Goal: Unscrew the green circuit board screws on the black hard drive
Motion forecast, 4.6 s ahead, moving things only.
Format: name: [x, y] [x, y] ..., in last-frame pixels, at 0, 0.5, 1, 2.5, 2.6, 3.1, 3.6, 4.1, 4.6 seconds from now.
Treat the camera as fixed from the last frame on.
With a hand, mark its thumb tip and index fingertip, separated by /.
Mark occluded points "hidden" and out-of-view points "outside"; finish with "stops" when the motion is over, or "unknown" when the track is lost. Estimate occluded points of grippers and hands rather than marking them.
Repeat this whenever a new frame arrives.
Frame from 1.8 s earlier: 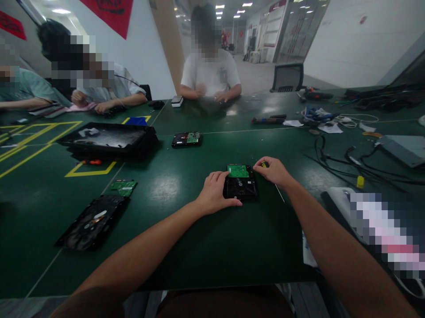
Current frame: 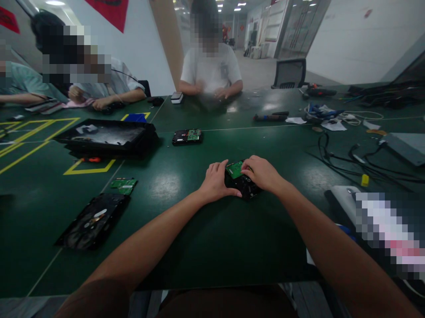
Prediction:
black hard drive with green circuit board: [240, 179] [239, 179] [246, 180] [237, 171] [239, 173] [242, 172] stops
yellow and black screwdriver: [267, 168] [278, 177] [290, 187] [273, 175] [274, 175] [274, 179] [273, 179] [269, 171] [279, 148]
left hand: [241, 194]/[230, 160] [241, 195]/[230, 161] [241, 189]/[229, 162] [218, 167]/[220, 164] [225, 173]/[223, 166] [243, 190]/[239, 166] [247, 187]/[246, 169] stops
right hand: [243, 169]/[243, 171] [240, 168]/[242, 169] [264, 171]/[267, 176] [256, 170]/[257, 166] [256, 167]/[256, 164] [256, 163]/[255, 161] [256, 163]/[255, 160] [268, 163]/[266, 153] [272, 150]/[282, 134]

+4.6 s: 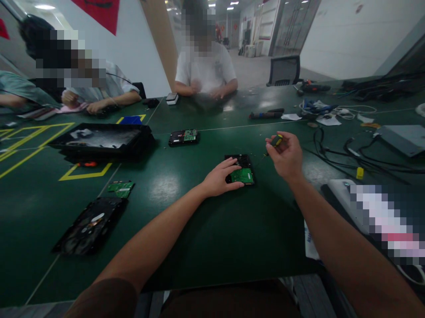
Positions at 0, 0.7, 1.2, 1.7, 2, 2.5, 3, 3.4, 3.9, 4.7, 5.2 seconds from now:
yellow and black screwdriver: [274, 145] [266, 146] [264, 145] [261, 149] [261, 149] [260, 150] [257, 150] [255, 151] stops
right hand: [267, 146]/[276, 130] [261, 150]/[270, 130] [258, 152]/[271, 130] [256, 154]/[268, 132] [255, 153]/[269, 132] [255, 155]/[267, 133] [253, 156]/[265, 134] [253, 156]/[262, 133] [253, 154]/[259, 135] stops

